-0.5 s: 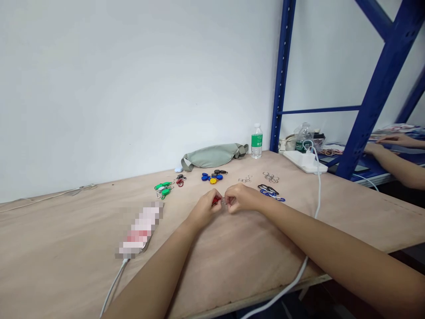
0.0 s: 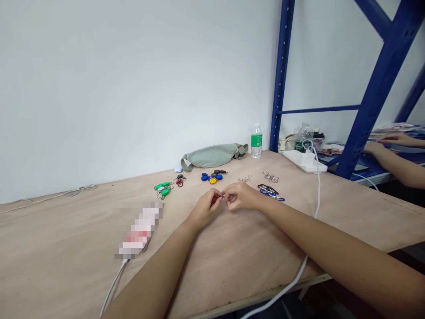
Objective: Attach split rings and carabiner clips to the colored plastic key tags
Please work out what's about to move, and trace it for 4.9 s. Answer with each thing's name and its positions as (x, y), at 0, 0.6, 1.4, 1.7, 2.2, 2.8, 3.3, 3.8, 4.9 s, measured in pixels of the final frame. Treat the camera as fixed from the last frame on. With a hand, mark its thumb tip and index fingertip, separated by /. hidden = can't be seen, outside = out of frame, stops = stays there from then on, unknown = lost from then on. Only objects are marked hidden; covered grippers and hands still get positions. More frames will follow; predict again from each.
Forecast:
red plastic key tag: (215, 199) (217, 201) (214, 201) (213, 200) (220, 208) (207, 197) (214, 197) stops
red carabiner clip: hidden hidden hidden hidden hidden (209, 208) (215, 210) (223, 203) (221, 200)
metal split ring: (223, 197) (224, 199) (220, 197) (220, 196) (234, 181) hidden hidden hidden hidden
left hand: (221, 199)/(223, 199) (223, 201)/(225, 203) (220, 201)/(221, 202) (220, 199)/(220, 202) (226, 206)/(227, 209) (208, 187)/(205, 188) (214, 189)/(208, 191) (214, 190)/(208, 191) (222, 205)/(216, 192)
right hand: (232, 205)/(229, 206) (227, 201)/(226, 199) (223, 198)/(220, 198) (222, 197)/(222, 196) (233, 180)/(233, 180) (259, 175)/(255, 170) (213, 207)/(216, 212) (218, 197)/(221, 204) (218, 197)/(224, 204)

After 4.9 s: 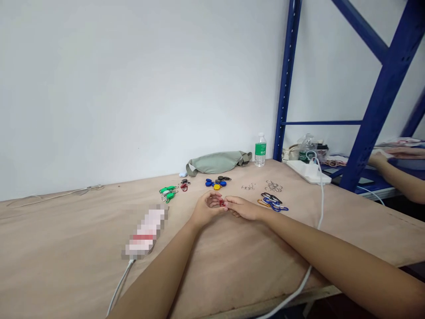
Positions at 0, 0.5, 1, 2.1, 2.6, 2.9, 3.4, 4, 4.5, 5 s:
red plastic key tag: (221, 203) (209, 201) (204, 203) (207, 187) stops
red carabiner clip: (226, 206) (230, 202) (231, 203) (229, 206) (225, 201) (221, 197) (220, 201) (226, 202) (222, 200) (223, 200)
left hand: (227, 210)/(221, 198) (216, 203)/(215, 202) (211, 204)/(208, 207) (212, 197)/(210, 190) (228, 203)/(225, 199) (224, 199)/(224, 197) (222, 198)/(221, 194) (231, 207)/(230, 206) (226, 201)/(223, 202) (224, 199)/(219, 204)
right hand: (224, 203)/(229, 210) (228, 204)/(233, 210) (228, 206)/(231, 212) (226, 202)/(225, 208) (228, 195)/(228, 195) (226, 198)/(230, 198) (225, 203)/(225, 202) (227, 198)/(225, 197) (227, 203)/(225, 202) (227, 202)/(228, 202)

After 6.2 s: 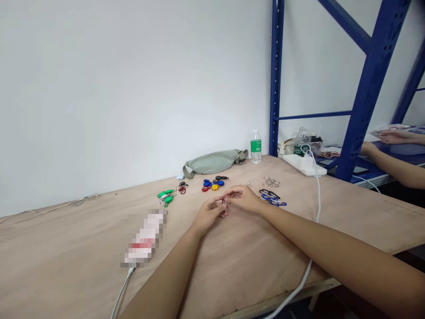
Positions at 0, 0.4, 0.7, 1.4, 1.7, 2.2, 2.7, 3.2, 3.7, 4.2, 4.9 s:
red carabiner clip: (223, 201) (224, 203) (221, 203) (217, 201) (214, 199) (209, 191) stops
black key tag with black carabiner: (183, 183) (183, 183) (183, 183) (183, 183) (183, 183) (183, 183) (185, 187) (187, 190) (187, 191) (184, 195) (200, 205)
left hand: (228, 205)/(227, 198) (231, 210)/(229, 201) (229, 208)/(227, 200) (220, 207)/(219, 196) (214, 203)/(217, 198) (200, 189)/(204, 186) (191, 185)/(187, 180) (184, 194)/(187, 189) (181, 190)/(184, 185) (177, 183)/(175, 181) (192, 191)/(187, 192)
right hand: (225, 200)/(222, 198) (226, 199)/(222, 198) (226, 202)/(223, 200) (238, 192)/(237, 192) (252, 188)/(249, 188) (243, 187)/(241, 188) (234, 194)/(231, 194) (236, 194)/(233, 195) (235, 194)/(232, 195) (235, 194)/(232, 195) (232, 196)/(229, 196)

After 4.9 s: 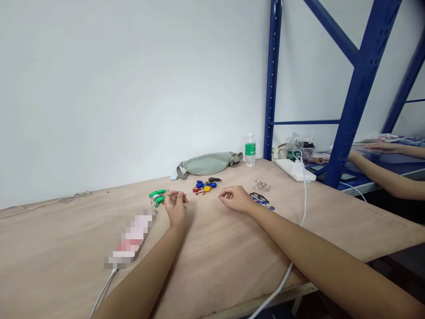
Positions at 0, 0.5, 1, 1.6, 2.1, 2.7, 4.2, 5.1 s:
black key tag with black carabiner: (189, 208) (205, 222) (208, 214) (203, 208) (204, 207) (205, 205) (205, 212) (209, 206)
left hand: (182, 193)/(177, 194) (200, 202)/(197, 198) (202, 201)/(200, 197) (193, 198)/(198, 199) (200, 202)/(203, 201) (209, 205)/(207, 198) (208, 217)/(214, 210) (217, 207)/(212, 203)
right hand: (222, 200)/(219, 200) (210, 229)/(207, 220) (213, 218)/(212, 210) (214, 207)/(208, 208) (212, 206)/(210, 207) (213, 209)/(211, 212) (218, 200)/(215, 202) (213, 201)/(215, 202)

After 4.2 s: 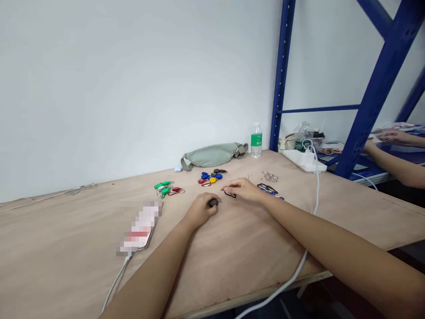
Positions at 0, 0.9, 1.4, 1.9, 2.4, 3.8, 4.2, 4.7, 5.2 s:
left hand: (215, 207)/(221, 200) (225, 197)/(219, 193) (220, 194)/(219, 189) (222, 197)/(220, 192) (220, 200)/(223, 191) (221, 195)/(217, 190) stops

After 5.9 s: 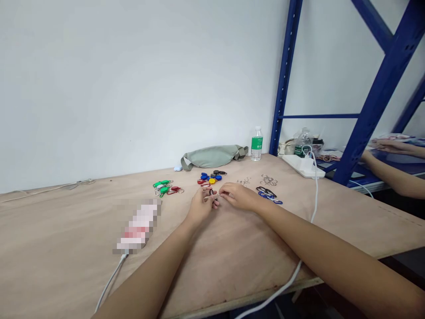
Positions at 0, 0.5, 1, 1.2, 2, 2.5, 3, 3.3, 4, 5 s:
left hand: (217, 194)/(213, 190) (214, 193)/(211, 187) (216, 193)/(212, 190) (219, 196)/(218, 192) (213, 208)/(216, 198) (214, 205)/(213, 196) (211, 204)/(213, 195) (212, 201)/(212, 192) (216, 205)/(217, 202) (221, 204)/(222, 204)
right hand: (224, 193)/(220, 195) (247, 184)/(248, 187) (220, 199)/(213, 186) (223, 197)/(214, 193) (249, 191)/(244, 188) (220, 200)/(218, 198) (219, 195)/(217, 193) (220, 203)/(216, 202) (228, 211)/(225, 217) unknown

